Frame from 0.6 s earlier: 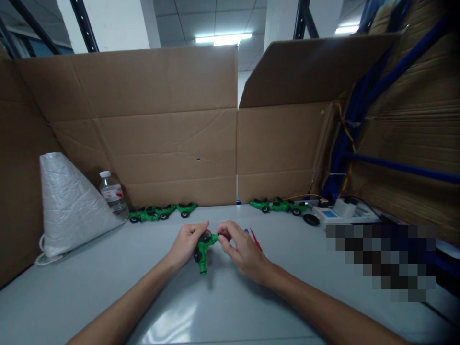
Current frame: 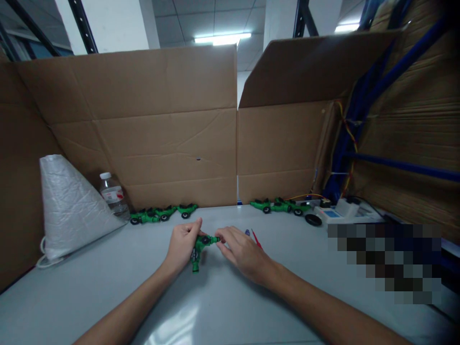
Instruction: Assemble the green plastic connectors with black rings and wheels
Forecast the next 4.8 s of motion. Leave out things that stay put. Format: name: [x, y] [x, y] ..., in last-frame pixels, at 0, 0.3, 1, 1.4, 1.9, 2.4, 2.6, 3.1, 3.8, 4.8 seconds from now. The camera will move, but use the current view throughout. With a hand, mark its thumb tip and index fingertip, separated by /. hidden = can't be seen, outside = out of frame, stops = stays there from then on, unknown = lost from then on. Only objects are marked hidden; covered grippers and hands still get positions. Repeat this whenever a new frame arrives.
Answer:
green plastic connector with black rings: [199, 247] [201, 248] [206, 259] [203, 255] [198, 246] [201, 247] [200, 247] [213, 237] [219, 233] [217, 236]
left hand: [203, 220]/[204, 241] [205, 222]/[201, 244] [212, 231]/[203, 253] [210, 227]/[207, 249] [200, 218]/[201, 238] [204, 222]/[203, 243] [204, 222]/[204, 243] [211, 224]/[214, 229] [214, 230]/[214, 229] [207, 225]/[208, 253]
right hand: [219, 246]/[214, 244] [222, 245]/[218, 250] [227, 254]/[219, 257] [228, 254]/[218, 258] [220, 250]/[218, 247] [219, 245]/[218, 247] [220, 247]/[218, 247] [228, 228]/[228, 226] [220, 232]/[222, 239] [221, 234]/[224, 241]

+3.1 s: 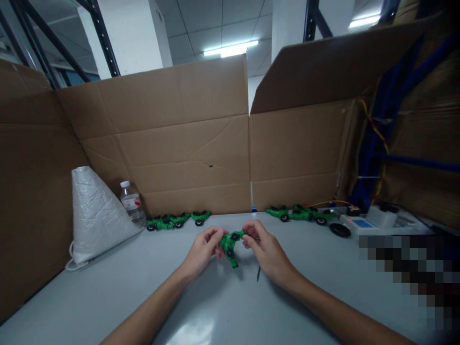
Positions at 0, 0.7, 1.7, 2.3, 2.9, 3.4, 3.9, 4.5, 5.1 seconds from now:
green plastic connector with black rings: [229, 244] [235, 241] [234, 243] [238, 240] [236, 239] [235, 238] [235, 238] [236, 237] [236, 241]
left hand: [226, 231]/[229, 236] [230, 237]/[229, 236] [222, 231]/[225, 261] [231, 244]/[229, 243] [233, 245]/[232, 234] [231, 247]/[230, 238] [230, 243]/[229, 245] [228, 238]/[230, 243] [235, 251]/[230, 236]
right hand: [244, 235]/[244, 233] [236, 240]/[239, 246] [237, 242]/[240, 249] [239, 235]/[244, 244] [240, 234]/[242, 242] [239, 233]/[239, 248] [237, 237]/[237, 249] [236, 242]/[237, 248] [241, 235]/[241, 249]

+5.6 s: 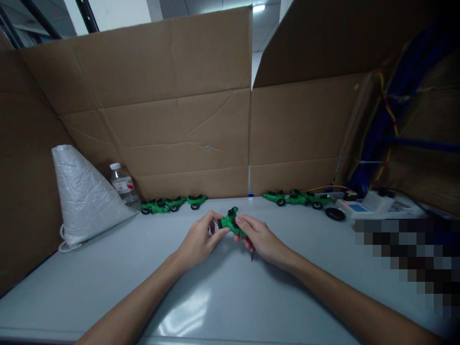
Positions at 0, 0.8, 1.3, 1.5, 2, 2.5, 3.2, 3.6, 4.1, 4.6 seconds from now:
green plastic connector with black rings: [231, 222] [228, 217] [229, 218] [229, 217] [229, 216] [230, 217] [230, 220] [231, 221] [229, 232] [224, 228]
left hand: [228, 230]/[225, 224] [226, 227]/[223, 219] [224, 226]/[221, 219] [225, 224]/[222, 220] [224, 222]/[222, 222] [222, 220]/[221, 220] [222, 215]/[222, 222] [221, 215]/[221, 225] [221, 215]/[221, 218] [217, 214]/[209, 221]
right hand: [235, 218]/[233, 231] [236, 219]/[233, 231] [235, 221]/[232, 231] [234, 223]/[231, 230] [233, 226]/[231, 229] [232, 230]/[230, 229] [232, 233]/[229, 227] [239, 220]/[236, 230] [234, 225]/[233, 221] [228, 247]/[221, 232]

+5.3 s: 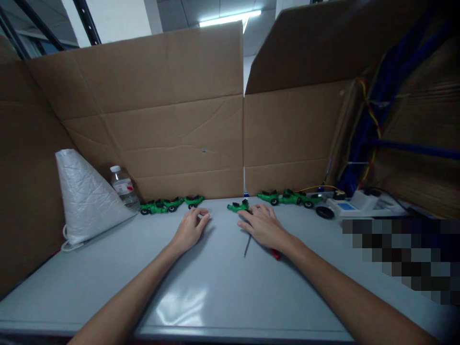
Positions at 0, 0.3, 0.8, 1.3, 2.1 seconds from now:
green plastic connector with black rings: [239, 206] [251, 199] stops
green plastic connector with black rings: [194, 200] [194, 200] [196, 203] [217, 218] [217, 224]
left hand: [209, 217]/[209, 216] [203, 216]/[202, 209] [204, 218]/[203, 211] [215, 220]/[219, 214] [218, 228]/[215, 221]
right hand: [240, 224]/[239, 216] [251, 210]/[249, 204] [251, 209]/[249, 203] [237, 228]/[240, 222] [240, 227]/[241, 220]

